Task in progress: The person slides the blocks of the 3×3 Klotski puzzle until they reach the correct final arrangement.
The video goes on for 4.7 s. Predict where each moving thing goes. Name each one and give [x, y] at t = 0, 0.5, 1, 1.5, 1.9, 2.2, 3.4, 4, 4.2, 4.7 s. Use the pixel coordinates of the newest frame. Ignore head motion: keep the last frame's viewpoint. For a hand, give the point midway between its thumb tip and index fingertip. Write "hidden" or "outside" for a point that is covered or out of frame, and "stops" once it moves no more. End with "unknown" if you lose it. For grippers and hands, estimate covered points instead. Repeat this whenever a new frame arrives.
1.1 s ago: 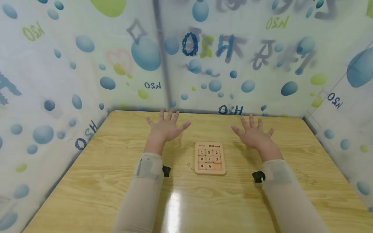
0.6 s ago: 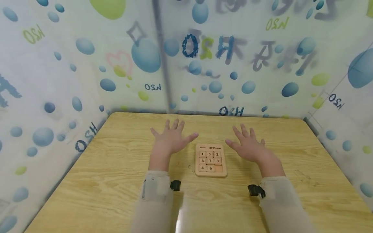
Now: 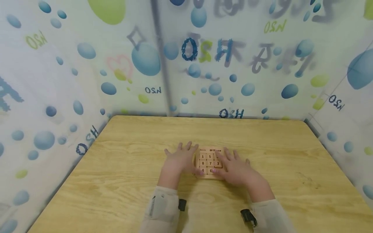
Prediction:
wooden number 7 tile: [210, 163] [210, 163] [210, 163] [210, 163] [212, 163] hidden hidden [217, 156] stops
right hand: [211, 160] [212, 170] [213, 173] [210, 178] [209, 170] [207, 164] [207, 163] [208, 165] [205, 168] [202, 176]

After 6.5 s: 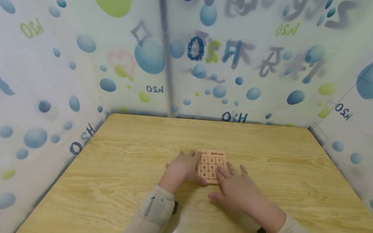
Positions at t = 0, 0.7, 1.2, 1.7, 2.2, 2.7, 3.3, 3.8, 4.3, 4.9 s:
wooden number 1 tile: [204, 160] [204, 160] [204, 160] [204, 160] [205, 164] [204, 168] [204, 168] [204, 168] [204, 168] [204, 171]
wooden number 2 tile: [212, 160] [212, 160] [212, 160] [212, 160] [212, 160] [208, 160] [204, 160] stops
wooden number 5 tile: [220, 169] [221, 173] [221, 177] hidden hidden hidden hidden hidden hidden hidden
wooden number 6 tile: [212, 167] [214, 168] hidden hidden hidden hidden hidden hidden [220, 167] hidden
wooden number 8 tile: [205, 167] [205, 167] [205, 167] [211, 169] hidden hidden hidden [217, 165] [210, 161] [210, 161]
right hand: [209, 184] [207, 181] [208, 177] [201, 179] [196, 176] [200, 170] [201, 173] [205, 177] [200, 186] [197, 181]

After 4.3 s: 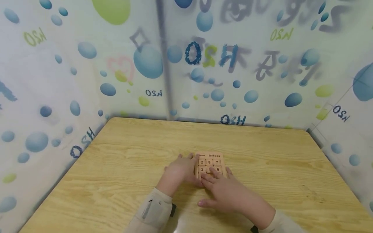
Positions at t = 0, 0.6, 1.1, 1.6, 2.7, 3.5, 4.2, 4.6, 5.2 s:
wooden number 3 tile: [210, 170] hidden hidden hidden hidden [209, 162] [202, 162] stops
wooden number 8 tile: [209, 162] [209, 162] [209, 162] [209, 162] [209, 162] [209, 162] [209, 162] [198, 167] [201, 168]
right hand: [198, 189] [195, 183] [193, 176] [199, 178] [195, 179] [199, 174] [199, 177] [195, 178] [198, 171]

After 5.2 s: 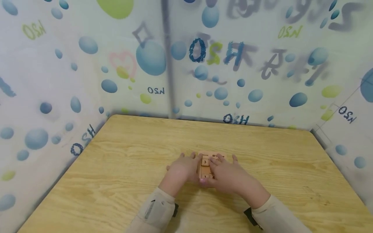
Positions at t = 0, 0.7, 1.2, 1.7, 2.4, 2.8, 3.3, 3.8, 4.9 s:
wooden number 3 tile: [205, 162] [205, 162] [207, 161] [213, 162] [212, 162] [212, 165] [212, 168] stops
wooden number 8 tile: [205, 169] [205, 169] [205, 167] [205, 165] [204, 160] stops
right hand: [201, 171] [200, 175] [199, 172] [196, 175] [201, 175] [199, 174] [203, 179] [196, 178] [197, 180]

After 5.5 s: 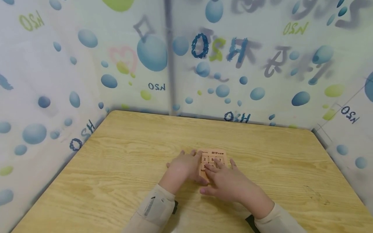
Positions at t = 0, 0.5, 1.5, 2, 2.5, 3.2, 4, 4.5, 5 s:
wooden number 2 tile: [205, 159] [205, 159] [204, 167] stops
wooden number 6 tile: hidden hidden hidden hidden hidden [221, 167] [219, 163] [220, 160] [219, 159]
wooden number 7 tile: [220, 160] [220, 160] [220, 160] [220, 160] [220, 160] [212, 159] stops

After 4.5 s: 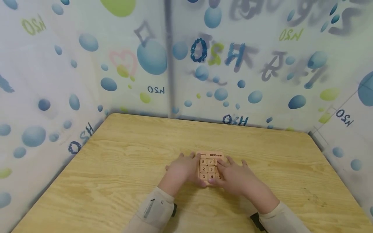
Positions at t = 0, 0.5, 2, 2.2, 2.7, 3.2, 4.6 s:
wooden number 5 tile: [220, 177] hidden hidden hidden [220, 175] [219, 169] [219, 169]
right hand: [209, 173] [208, 175] [202, 180] [199, 184] [209, 187] [205, 188] [200, 183]

